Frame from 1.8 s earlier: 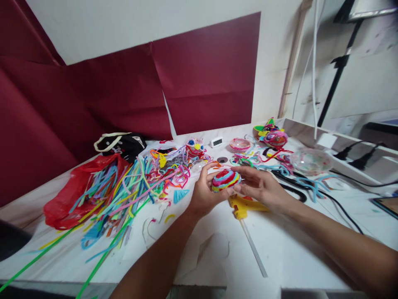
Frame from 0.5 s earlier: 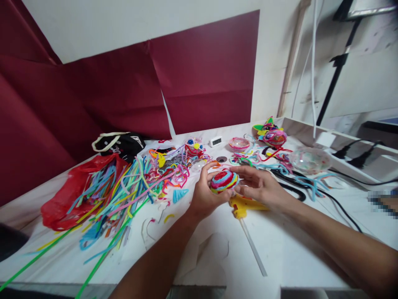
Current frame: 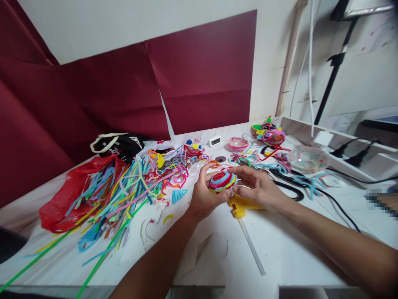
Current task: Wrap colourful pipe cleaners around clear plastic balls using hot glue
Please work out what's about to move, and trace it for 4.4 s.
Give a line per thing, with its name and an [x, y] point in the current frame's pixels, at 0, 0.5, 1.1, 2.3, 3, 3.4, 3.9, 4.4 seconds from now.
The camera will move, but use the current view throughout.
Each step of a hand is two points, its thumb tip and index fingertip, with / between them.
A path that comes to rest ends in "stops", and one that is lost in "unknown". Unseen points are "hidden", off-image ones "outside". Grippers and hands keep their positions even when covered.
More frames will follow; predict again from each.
clear plastic ball wrapped in colourful pipe cleaners: [222, 181] [221, 180] [207, 172] [204, 169] [205, 169] [206, 170] [212, 171] [213, 172]
yellow hot glue gun: [239, 206] [239, 206] [237, 203] [254, 172] [254, 171] [256, 170] [260, 169] [260, 171]
left hand: [231, 191]/[216, 165] [232, 190]/[216, 165] [208, 174]/[203, 165] [211, 173]/[196, 159] [213, 175]/[197, 159] [214, 176]/[198, 159] [220, 181]/[203, 159] [221, 181]/[204, 160]
right hand: [233, 191]/[227, 173] [232, 187]/[228, 170] [258, 212]/[241, 202] [259, 186]/[251, 186] [258, 186]/[250, 186] [260, 185]/[253, 185] [269, 188]/[268, 191] [267, 187]/[262, 188]

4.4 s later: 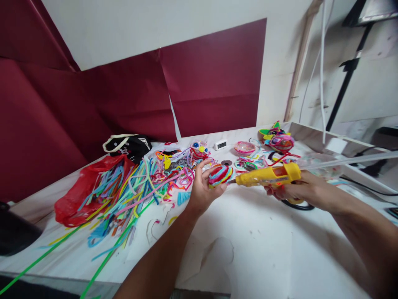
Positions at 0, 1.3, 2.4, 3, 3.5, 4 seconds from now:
yellow hot glue gun: [270, 176] [270, 177] [265, 186] [265, 172] [243, 201] [248, 213]
left hand: [229, 185]/[211, 163] [230, 185]/[212, 163] [226, 184]/[210, 165] [221, 181]/[207, 163] [220, 181]/[202, 160] [230, 189]/[212, 165]
right hand: [277, 193]/[270, 194] [276, 192]/[272, 196] [276, 196]/[273, 196] [269, 182]/[264, 177] [257, 198]/[245, 196] [236, 193]/[234, 193]

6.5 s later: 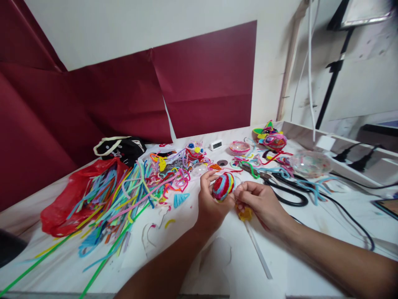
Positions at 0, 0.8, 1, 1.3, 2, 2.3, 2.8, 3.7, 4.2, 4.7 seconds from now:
clear plastic ball wrapped in colourful pipe cleaners: [223, 186] [223, 185] [223, 186] [224, 186] [226, 186] [228, 184] [231, 181] [226, 184] [227, 186] [223, 185]
left hand: [233, 194]/[215, 174] [233, 195]/[215, 173] [233, 197]/[215, 174] [235, 196]/[216, 174] [235, 198]/[215, 175] [237, 196]/[218, 173] [237, 193]/[218, 174] [235, 194]/[219, 172] [228, 186]/[218, 172] [221, 181]/[216, 171]
right hand: [233, 193]/[237, 198] [233, 195]/[236, 198] [233, 196]/[237, 200] [234, 197]/[238, 200] [235, 195]/[239, 198] [239, 190]/[243, 194] [243, 185]/[249, 191] [236, 191]/[240, 196] stops

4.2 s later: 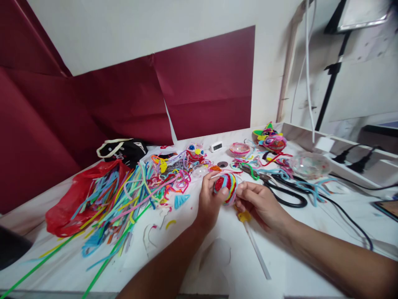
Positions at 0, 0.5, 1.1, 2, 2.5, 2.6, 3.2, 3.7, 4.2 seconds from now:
clear plastic ball wrapped in colourful pipe cleaners: [226, 187] [222, 187] [220, 183] [218, 184] [220, 180] [220, 180] [221, 178] [222, 182] [230, 187]
left hand: [227, 187]/[218, 173] [220, 183]/[215, 172] [224, 191]/[212, 167] [221, 187]/[209, 169] [234, 194]/[213, 168] [234, 193]/[211, 167] [229, 186]/[214, 168] [232, 196]/[214, 167] [237, 199]/[227, 173]
right hand: [234, 191]/[239, 198] [232, 191]/[237, 198] [234, 194]/[231, 192] [232, 196]/[233, 197] [234, 193]/[236, 195] [234, 193]/[235, 196] [236, 188]/[233, 191] [239, 184]/[234, 181] [237, 185]/[234, 174]

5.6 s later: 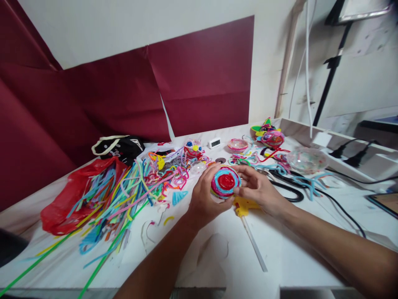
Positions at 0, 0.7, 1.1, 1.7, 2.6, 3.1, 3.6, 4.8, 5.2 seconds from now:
clear plastic ball wrapped in colourful pipe cleaners: [226, 183] [221, 180] [223, 182] [224, 183] [221, 182] [211, 175] [199, 171] [221, 181] [225, 185]
short bent green pipe cleaner: [247, 166] [247, 166] [247, 166] [247, 166] [247, 166] [247, 166] [248, 166] [247, 167] [245, 176]
left hand: [232, 196]/[221, 167] [230, 192]/[216, 166] [232, 194]/[221, 178] [233, 196]/[223, 180] [215, 174]/[215, 172] [205, 169]/[206, 168] [194, 165]/[195, 165] [227, 187]/[218, 174] [230, 189]/[222, 179]
right hand: [233, 191]/[231, 170] [239, 174]/[233, 169] [237, 174]/[233, 174] [238, 175]/[233, 175] [234, 189]/[229, 179] [265, 150]/[263, 155] [257, 173]/[256, 175] [249, 166]/[252, 168] [217, 165]/[214, 168]

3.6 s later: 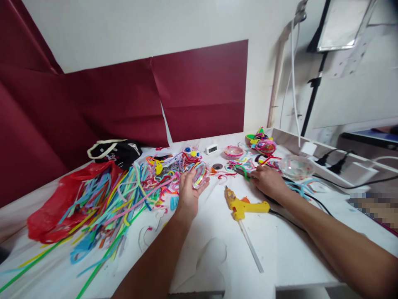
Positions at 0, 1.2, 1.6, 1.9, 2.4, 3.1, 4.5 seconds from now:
clear plastic ball wrapped in colourful pipe cleaners: [199, 176] [220, 185] [224, 189] [222, 190] [221, 191] [205, 178] hidden
short bent green pipe cleaner: [244, 172] [244, 173] [242, 181] [242, 181] [242, 181] [242, 181] hidden
left hand: [195, 170]/[195, 170] [226, 190]/[217, 179] [229, 193]/[221, 183] [228, 194]/[220, 184] [228, 194]/[220, 184] [207, 177]/[196, 167] [218, 188]/[214, 180]
right hand: [253, 179]/[252, 180] [245, 171]/[248, 174] [215, 171]/[213, 173] [192, 173]/[182, 169] [175, 160]/[173, 158] [188, 148]/[184, 146] [159, 195]/[160, 193]

